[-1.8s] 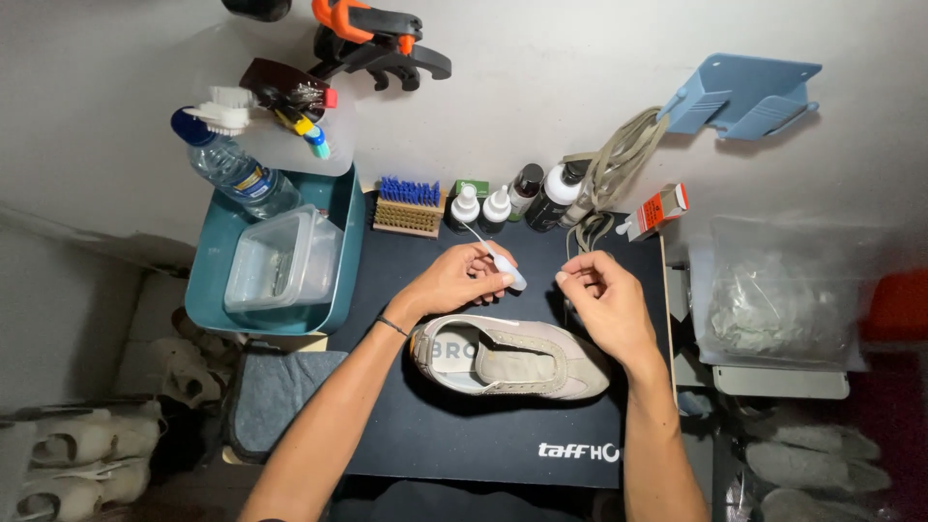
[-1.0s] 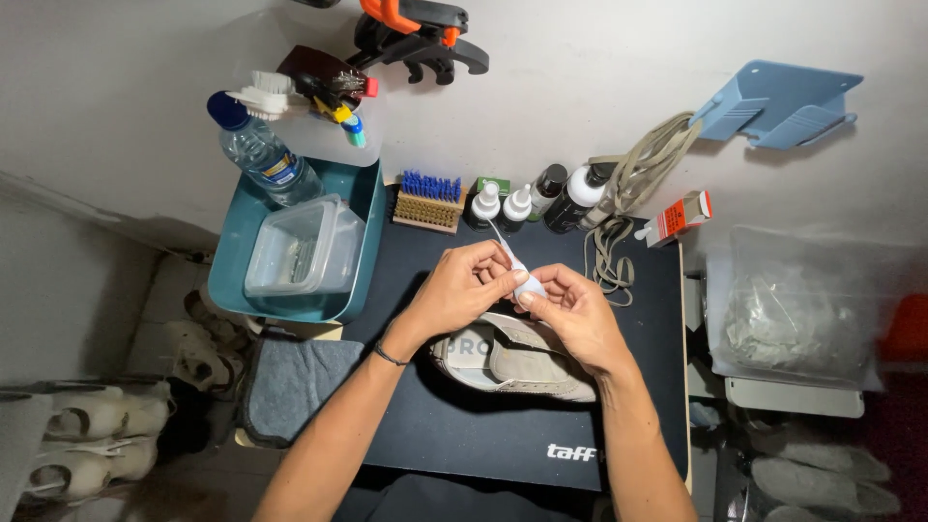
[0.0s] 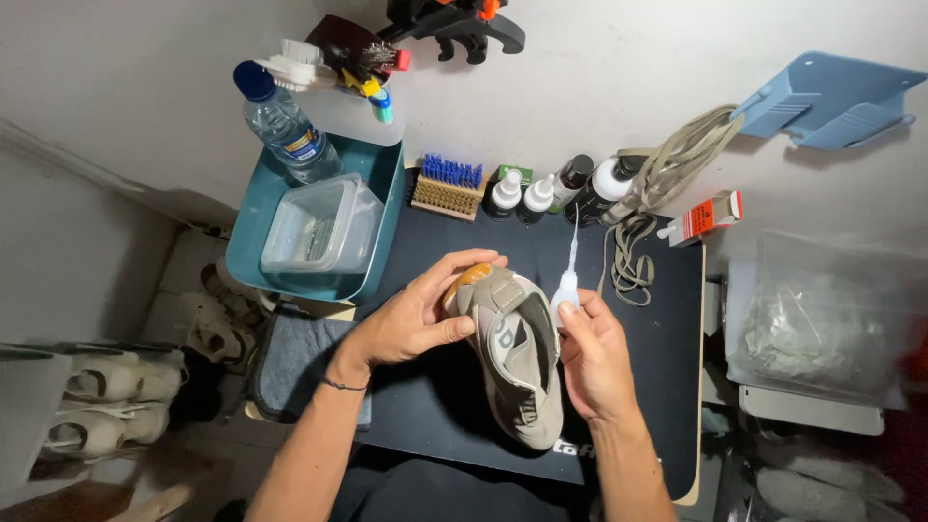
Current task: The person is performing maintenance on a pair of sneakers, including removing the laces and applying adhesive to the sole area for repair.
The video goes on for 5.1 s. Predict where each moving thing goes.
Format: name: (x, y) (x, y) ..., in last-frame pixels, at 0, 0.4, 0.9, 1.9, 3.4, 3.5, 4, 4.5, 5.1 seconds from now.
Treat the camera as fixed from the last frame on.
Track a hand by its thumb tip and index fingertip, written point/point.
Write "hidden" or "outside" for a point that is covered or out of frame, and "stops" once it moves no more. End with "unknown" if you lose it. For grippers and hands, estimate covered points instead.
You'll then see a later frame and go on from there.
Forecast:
beige sneaker: (513, 355) (496, 373) (471, 411) stops
small white glue bottle with thin nozzle: (566, 296) (559, 313) (568, 324) (591, 337) (566, 357) (565, 358) (558, 355) stops
left hand: (483, 326)/(498, 256) (464, 285)/(495, 277) (474, 311)/(479, 315) (473, 303)/(481, 320) stops
right hand: (564, 303)/(557, 301) (558, 322)/(551, 318) (562, 333)/(562, 324) (591, 338)/(583, 334) (559, 360)/(569, 348) (558, 360)/(567, 348) (551, 357)/(560, 347) stops

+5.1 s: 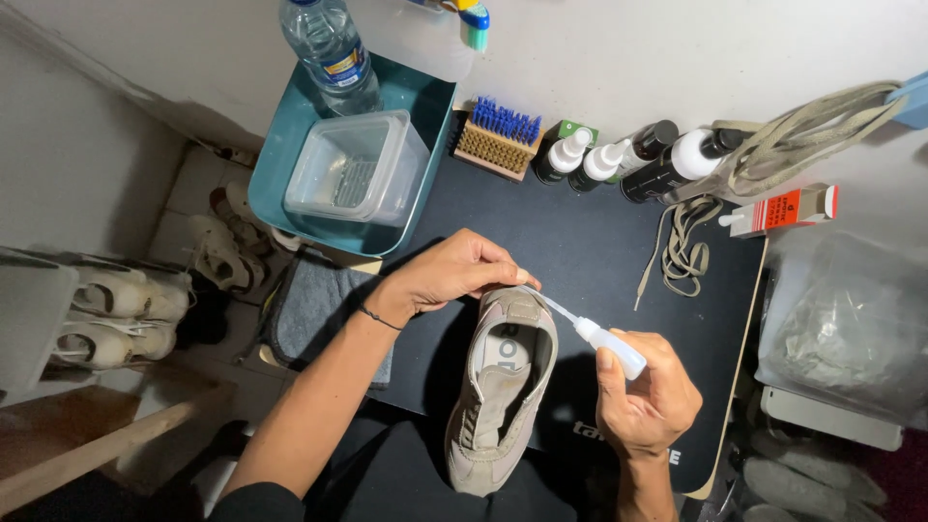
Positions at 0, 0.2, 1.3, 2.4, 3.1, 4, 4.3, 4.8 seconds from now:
small white glue bottle with thin nozzle: (612, 348) (616, 349) (622, 344) (601, 281) (580, 254) (579, 262) (578, 258) (569, 253)
left hand: (523, 276)/(528, 295) (524, 276)/(529, 293) (521, 278)/(531, 292) (598, 261)/(602, 250) (611, 248)/(617, 245) (609, 268)/(616, 267) (604, 264)/(612, 260) (593, 262)/(598, 259)
right hand: (605, 348)/(613, 339) (607, 346)/(615, 339) (618, 344)/(620, 336) (596, 288)/(591, 277) (623, 253)/(626, 244) (660, 259)/(663, 260) (657, 265)/(660, 267) (633, 282)/(628, 291)

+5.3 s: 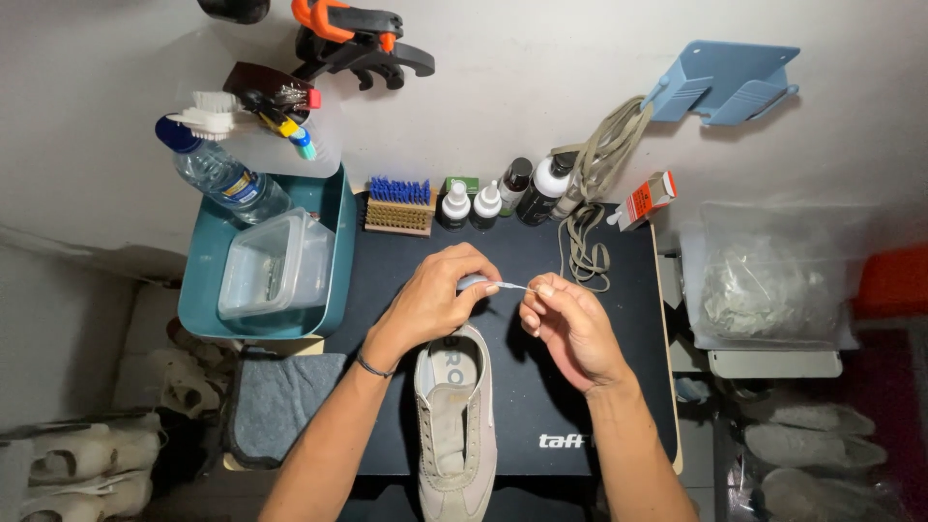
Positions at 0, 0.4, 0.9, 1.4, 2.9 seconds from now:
left hand: (496, 285)/(499, 283) (488, 278)/(492, 278) (478, 278)/(482, 274) (483, 283)/(487, 276) (524, 297)/(529, 291)
right hand: (540, 286)/(537, 297) (563, 282)/(557, 289) (559, 272)/(549, 290) (526, 277)/(528, 279) (531, 292)/(540, 298)

